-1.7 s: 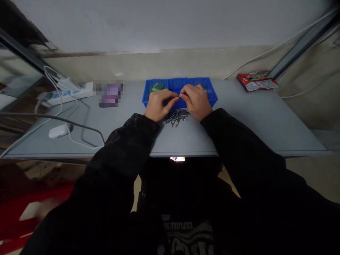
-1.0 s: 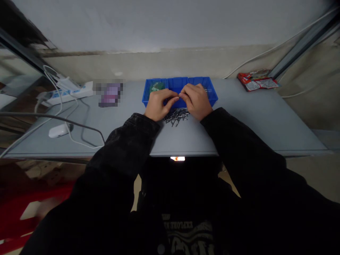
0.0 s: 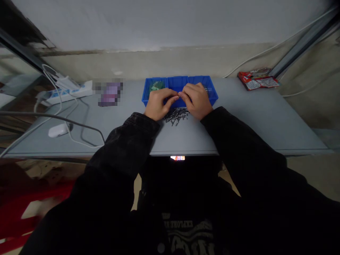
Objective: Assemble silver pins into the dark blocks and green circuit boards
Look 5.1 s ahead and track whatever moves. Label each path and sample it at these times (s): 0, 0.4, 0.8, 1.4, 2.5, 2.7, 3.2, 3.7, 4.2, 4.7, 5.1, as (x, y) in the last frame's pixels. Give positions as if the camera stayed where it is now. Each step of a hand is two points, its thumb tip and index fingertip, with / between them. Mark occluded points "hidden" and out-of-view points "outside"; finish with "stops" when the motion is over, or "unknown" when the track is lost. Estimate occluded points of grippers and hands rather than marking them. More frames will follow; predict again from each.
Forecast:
thin silver pin with dark block: (178, 94) (178, 94) (178, 94) (179, 93) (179, 92) (196, 72) (195, 71) (180, 90) hidden hidden hidden
left hand: (179, 97)/(178, 98) (178, 97)/(178, 98) (178, 97)/(178, 98) (177, 94)/(176, 95) (174, 91)/(173, 94) (173, 93)/(173, 96) (178, 108)/(177, 109) (179, 111)/(179, 113) (178, 102)/(178, 102) (174, 97)/(173, 99) (173, 94)/(173, 98)
right hand: (179, 92)/(182, 100) (179, 92)/(182, 100) (179, 92)/(181, 100) (182, 90)/(182, 96) (185, 87)/(185, 92) (200, 73)/(199, 79) (199, 73)/(198, 75) (185, 86)/(184, 89) (183, 88)/(182, 92) (177, 99)/(177, 102) (177, 97)/(178, 99)

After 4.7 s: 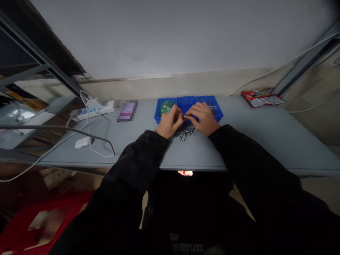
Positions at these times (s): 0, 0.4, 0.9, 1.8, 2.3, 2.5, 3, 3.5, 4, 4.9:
thin silver pin with dark block: (184, 117) (184, 115) (185, 115) (185, 114) (185, 115) (185, 114) (184, 114) (185, 115) (196, 101) (188, 107)
left hand: (183, 115)/(182, 116) (182, 113)/(182, 116) (185, 116)/(184, 118) (185, 117)/(185, 119) (185, 117)/(185, 119) (185, 117)/(185, 118) (184, 116)/(184, 117) (184, 116)/(183, 117) (182, 116)/(182, 117) (183, 128)/(183, 129)
right hand: (185, 117)/(186, 119) (186, 115)/(187, 117) (187, 114)/(186, 117) (188, 114)/(187, 116) (187, 114)/(187, 116) (187, 114)/(187, 116) (186, 114)/(185, 115) (186, 113)/(186, 115) (199, 101)/(197, 103) (192, 107)/(191, 108)

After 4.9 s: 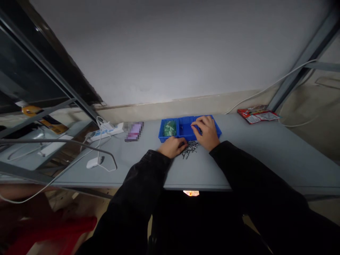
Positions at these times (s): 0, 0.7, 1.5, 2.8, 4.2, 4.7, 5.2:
left hand: (187, 146)/(186, 146) (186, 138)/(186, 137) stops
right hand: (193, 126)/(192, 127) (190, 131)/(188, 133) (188, 132)/(190, 136) (187, 134)/(186, 135) (188, 133)/(194, 140) (188, 133)/(188, 136) (187, 133)/(191, 139)

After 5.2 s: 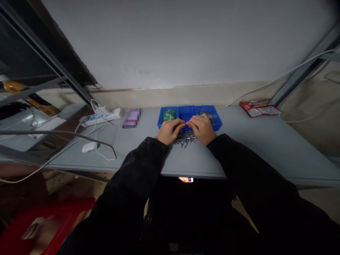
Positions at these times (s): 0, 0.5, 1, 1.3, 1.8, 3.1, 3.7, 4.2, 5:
thin silver pin with dark block: (186, 123) (185, 124) (186, 124) (186, 122) (197, 111) hidden hidden hidden hidden
left hand: (185, 125)/(185, 126) (183, 123)/(179, 131) (186, 125)/(186, 129) (183, 123)/(184, 126) (183, 132)/(183, 132) (180, 122)/(183, 123) (185, 129)/(184, 128) (183, 127)/(184, 127) (184, 125)/(184, 128)
right hand: (187, 122)/(190, 129) (189, 122)/(190, 127) (188, 123)/(192, 131) (189, 121)/(189, 126) (198, 112)/(197, 109) (187, 125)/(187, 126) (186, 126)/(187, 128) (185, 128)/(185, 127) (188, 124)/(185, 126)

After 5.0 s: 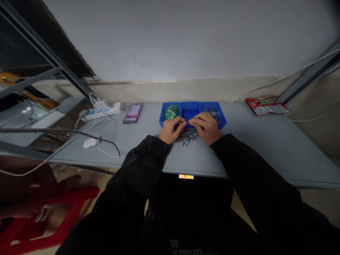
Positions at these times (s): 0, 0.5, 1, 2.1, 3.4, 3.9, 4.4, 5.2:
thin silver pin with dark block: (188, 123) (189, 121) (189, 124) (194, 115) hidden hidden hidden hidden
left hand: (187, 123)/(186, 126) (186, 122)/(185, 124) (188, 125)/(188, 127) (190, 137)/(190, 136) (190, 131)/(189, 132) (187, 126)/(186, 126) stops
right hand: (191, 123)/(188, 124) (193, 119)/(194, 124) (191, 122)/(191, 126) (197, 114)/(196, 116) (194, 118)/(193, 120) (187, 127)/(189, 127) (189, 124)/(189, 126) (189, 122)/(190, 122)

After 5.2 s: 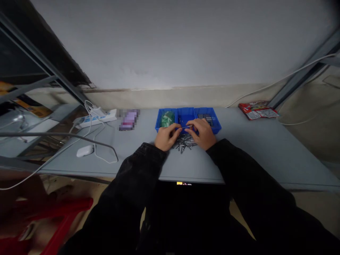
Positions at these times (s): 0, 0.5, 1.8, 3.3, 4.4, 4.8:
thin silver pin with dark block: (184, 128) (184, 131) (184, 131) (185, 128) (193, 118) (189, 120)
left hand: (182, 130)/(182, 130) (184, 134)/(183, 136) (184, 134)/(184, 135) (181, 131)/(180, 135) (184, 133)/(183, 135) (184, 141)/(185, 141)
right hand: (185, 129)/(186, 128) (184, 130)/(188, 136) (185, 130)/(187, 135) (190, 126)/(188, 129) (196, 120)/(193, 119) (193, 123)/(190, 120)

